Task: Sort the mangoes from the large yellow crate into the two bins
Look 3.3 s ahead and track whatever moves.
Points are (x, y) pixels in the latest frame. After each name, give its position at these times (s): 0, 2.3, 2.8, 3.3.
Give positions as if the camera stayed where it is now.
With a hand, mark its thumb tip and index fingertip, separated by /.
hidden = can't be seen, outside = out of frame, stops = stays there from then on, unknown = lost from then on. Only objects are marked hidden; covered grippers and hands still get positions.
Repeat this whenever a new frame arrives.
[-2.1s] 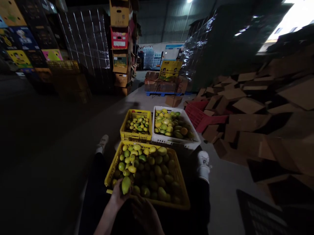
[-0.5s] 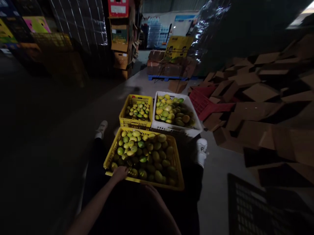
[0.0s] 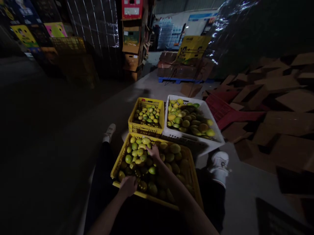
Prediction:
yellow mango: (149, 147) (153, 186) (163, 179) (159, 174)
yellow-green mango: hidden (137, 147) (137, 164) (144, 167)
left hand: (136, 181)/(135, 183) (142, 150)/(139, 145) (134, 164)/(134, 162) (141, 171)/(140, 159)
right hand: (147, 146)/(149, 145) (153, 184)/(153, 177) (167, 169)/(160, 171) (157, 173)/(159, 167)

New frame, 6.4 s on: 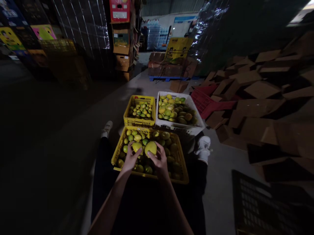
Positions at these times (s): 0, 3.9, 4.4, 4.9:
left hand: (141, 148)/(136, 142) (130, 165)/(131, 168) stops

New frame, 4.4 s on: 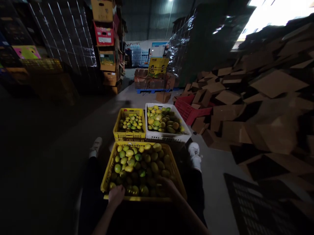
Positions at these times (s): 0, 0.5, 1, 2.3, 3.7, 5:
yellow-green mango: hidden hidden hidden (116, 167) (128, 174) (129, 175)
yellow-green mango: hidden hidden hidden (143, 188) (148, 173) (142, 174)
left hand: (122, 188)/(123, 191) (121, 187)/(121, 191) (122, 187)/(122, 191) (116, 173)/(119, 164) (129, 173)/(131, 167) (133, 181)/(127, 166)

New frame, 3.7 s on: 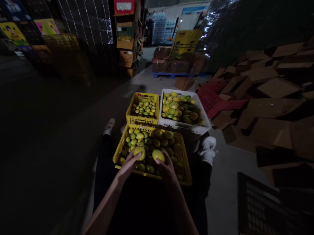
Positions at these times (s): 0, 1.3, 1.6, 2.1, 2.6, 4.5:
yellow-green mango: (139, 153) (140, 154) (140, 158) (136, 158) (133, 169) (136, 161)
yellow-green mango: (158, 156) (153, 156) (152, 160) (152, 161) hidden hidden
left hand: (140, 152)/(142, 148) (144, 160)/(139, 146) (137, 151)/(141, 152) (132, 151)/(138, 152) (133, 160)/(138, 163) (135, 155)/(140, 156)
right hand: (156, 159)/(160, 153) (150, 160)/(156, 152) (157, 156)/(154, 155) (155, 158)/(151, 156) (131, 173)/(133, 159) unknown

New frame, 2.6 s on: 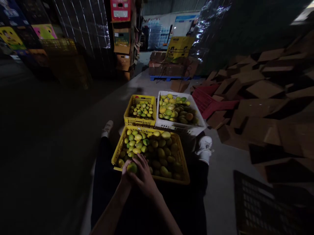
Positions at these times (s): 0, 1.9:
yellow-green mango: (132, 169) (135, 161)
left hand: (132, 160)/(137, 163) (134, 155)/(138, 155)

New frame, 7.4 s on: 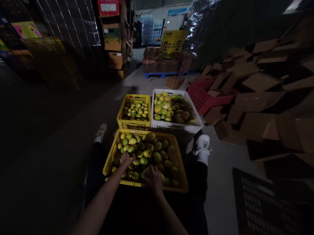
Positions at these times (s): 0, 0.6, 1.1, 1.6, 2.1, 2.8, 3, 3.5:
yellow mango: (131, 156) (129, 165) (133, 160) (133, 168) (132, 171) (131, 172) (132, 172) (131, 167)
left hand: (134, 158)/(128, 153) (132, 159)/(132, 165) (127, 155)/(133, 154) (138, 176)/(134, 161) (138, 180)/(135, 162) (135, 180)/(132, 164) (127, 163)/(134, 164) (132, 168)/(130, 162)
right hand: (146, 174)/(149, 167) (145, 174)/(148, 166) (144, 165)/(145, 162) (143, 173)/(151, 161) (143, 180)/(151, 161) (143, 181)/(151, 164) (152, 166)/(146, 164) unknown

